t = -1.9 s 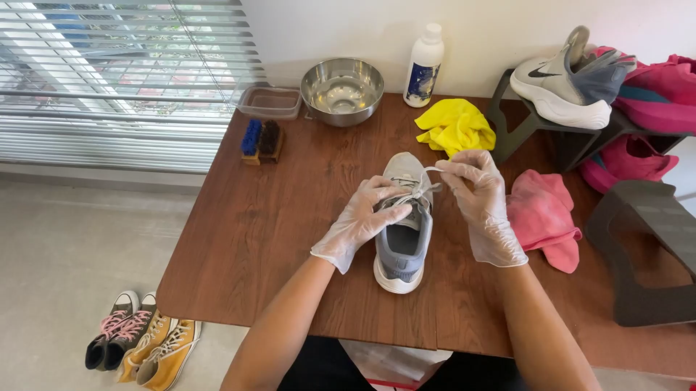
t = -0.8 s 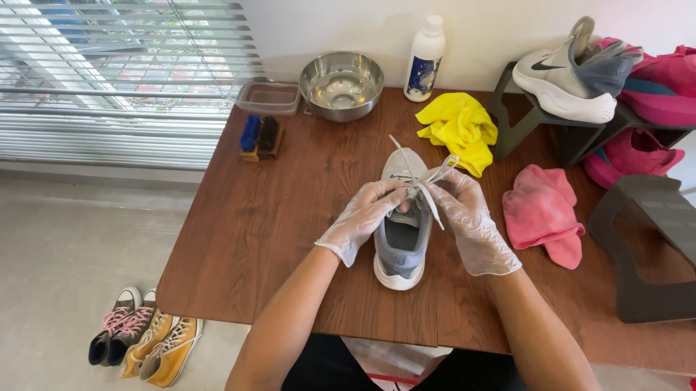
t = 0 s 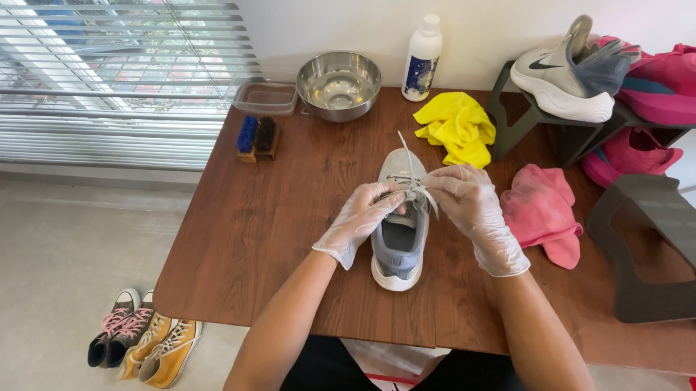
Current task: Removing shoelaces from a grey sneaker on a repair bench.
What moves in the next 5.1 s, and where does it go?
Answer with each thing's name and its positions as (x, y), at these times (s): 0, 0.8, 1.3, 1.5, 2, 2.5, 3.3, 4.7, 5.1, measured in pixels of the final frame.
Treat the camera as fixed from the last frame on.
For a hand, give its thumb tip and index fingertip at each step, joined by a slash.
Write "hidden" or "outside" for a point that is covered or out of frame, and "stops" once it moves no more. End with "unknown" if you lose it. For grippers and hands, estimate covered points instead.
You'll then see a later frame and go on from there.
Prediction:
left hand: (406, 193)/(412, 198) (411, 199)/(413, 206) (408, 200)/(409, 208) (407, 200)/(409, 211) (403, 193)/(412, 198) (404, 193)/(410, 202) (409, 194)/(415, 193) (416, 203)/(412, 187) (416, 204)/(414, 185)
right hand: (430, 191)/(425, 185) (435, 188)/(431, 177) (450, 172)/(451, 173) (455, 172)/(456, 174) (422, 188)/(426, 186) (434, 184)/(432, 180) (430, 191)/(428, 187) (416, 200)/(418, 195) (417, 199)/(417, 195)

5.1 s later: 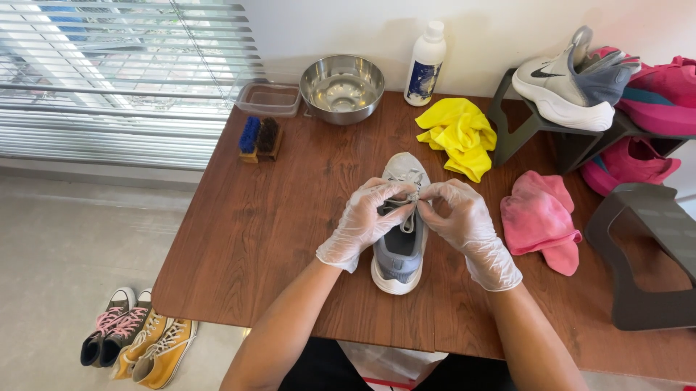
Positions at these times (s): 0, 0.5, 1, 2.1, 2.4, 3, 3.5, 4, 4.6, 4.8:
left hand: (418, 208)/(416, 189) (416, 204)/(408, 194) (409, 201)/(406, 198) (409, 202)/(404, 198) (412, 202)/(406, 198) (413, 203)/(405, 201) (414, 201)/(407, 196) (407, 195)/(400, 190) (407, 197)/(401, 189) (410, 204)/(406, 193)
right hand: (419, 203)/(419, 198) (418, 208)/(421, 205) (416, 202)/(418, 198) (417, 207)/(420, 205) (411, 222)/(423, 212) (423, 220)/(436, 222) (426, 214)/(422, 209) (429, 223)/(422, 218) (456, 245)/(448, 255) (481, 200)/(468, 185)

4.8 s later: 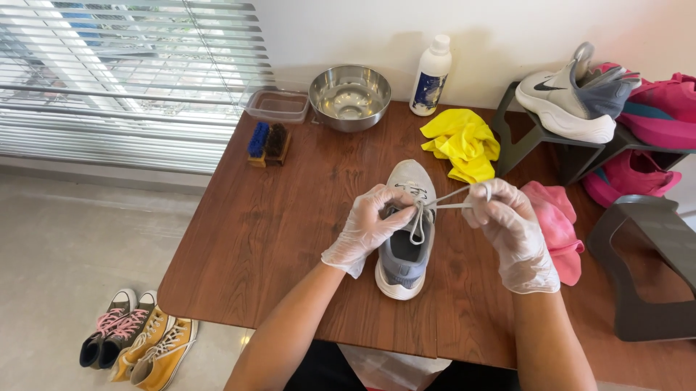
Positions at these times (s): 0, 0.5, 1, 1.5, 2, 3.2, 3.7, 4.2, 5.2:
light grey shoelace: (424, 207) (422, 213) (422, 210) (427, 205) (422, 208) (416, 203) (414, 201) (413, 200) (404, 200)
left hand: (416, 210)/(412, 199) (414, 210)/(414, 191) (419, 206)/(414, 200) (419, 211)/(416, 199) (423, 211)/(417, 202) (396, 193)/(401, 197) (390, 182)/(396, 190) (364, 167)/(370, 171) (259, 155)/(266, 160)
right hand: (486, 206)/(473, 192) (450, 204)/(475, 163) (424, 210)/(423, 204) (433, 198)/(437, 186) (426, 201)/(425, 194) (430, 203)/(432, 200) (428, 207)/(431, 197) (426, 206)/(427, 201) (507, 177)/(505, 174)

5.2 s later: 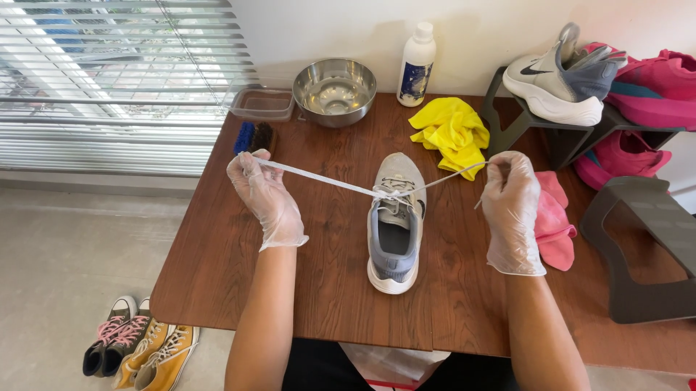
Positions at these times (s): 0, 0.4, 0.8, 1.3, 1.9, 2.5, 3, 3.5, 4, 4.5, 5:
light grey shoelace: (391, 195) (394, 198) (393, 196) (399, 200) (408, 194) (413, 203) (400, 195) stops
left hand: (240, 157)/(249, 161) (229, 159)/(236, 161) (314, 153)/(315, 146) (388, 222)/(376, 149) (378, 199)/(358, 141) (386, 203)/(369, 147) (317, 165)/(293, 141) (335, 172)/(322, 172) (382, 213)/(368, 201) (383, 217)/(370, 215) (381, 217)/(367, 217)
right hand: (495, 167)/(493, 163) (559, 163)/(555, 158) (416, 198)/(418, 186) (413, 207)/(411, 208) (519, 179)/(528, 138) (490, 178)/(495, 146) (461, 191)/(474, 164) (492, 183)/(483, 174) (415, 208)/(415, 188) (389, 221)/(383, 209) (406, 219)/(400, 219)

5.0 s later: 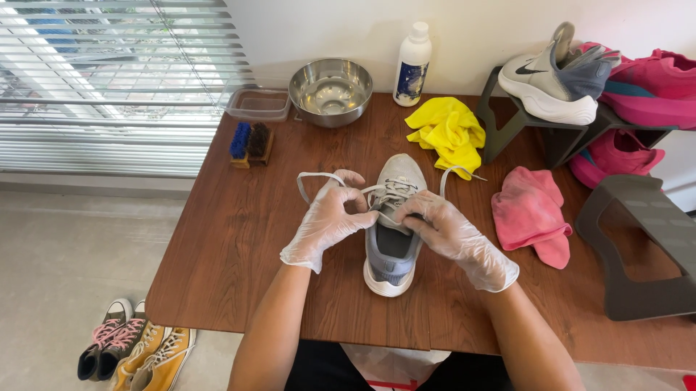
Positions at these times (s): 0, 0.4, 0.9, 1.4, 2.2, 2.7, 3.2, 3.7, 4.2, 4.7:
light grey shoelace: (394, 198) (395, 202) (385, 193) (389, 200) (389, 195) (387, 197) (390, 198) (408, 196) (408, 202) (392, 197)
left hand: (377, 217)/(364, 218) (371, 212)/(360, 214) (370, 206)/(362, 208) (378, 212)/(367, 214) (373, 214)/(362, 214) (371, 212)/(362, 212) (371, 210)/(371, 185) (360, 198)/(357, 194) (370, 201)/(362, 200) (373, 203)/(367, 203)
right hand: (403, 219)/(396, 220) (415, 216)/(409, 220) (379, 221)/(378, 203) (392, 207)/(393, 213) (376, 222)/(380, 214) (381, 212)/(380, 210) (397, 209)/(396, 208) (454, 195)/(451, 194) (461, 159)/(468, 142) (383, 209)/(386, 206)

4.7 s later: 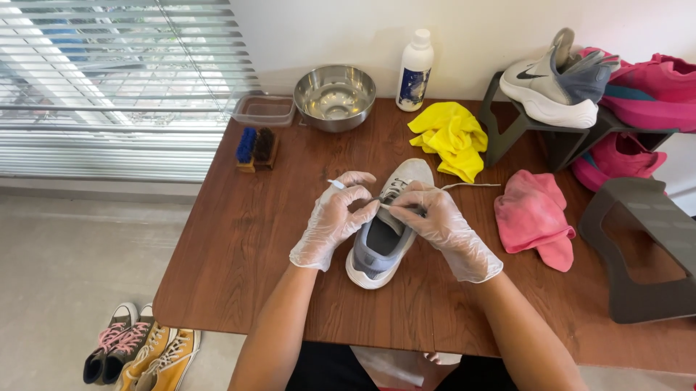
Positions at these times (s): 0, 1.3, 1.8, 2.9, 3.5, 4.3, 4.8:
light grey shoelace: (396, 199) (404, 207) (410, 204) (395, 199) (395, 198) (401, 198) (393, 199)
left hand: (377, 205)/(371, 204) (361, 212)/(355, 216) (396, 223)/(390, 210) (382, 206)/(379, 207) (393, 210)/(379, 216) (400, 217)/(399, 207) (396, 220)/(400, 218)
right hand: (387, 211)/(390, 208) (421, 222)/(417, 198) (414, 212)/(424, 200) (408, 211)/(418, 215) (402, 214)/(415, 218) (394, 211)/(413, 220) (402, 209)/(414, 216)

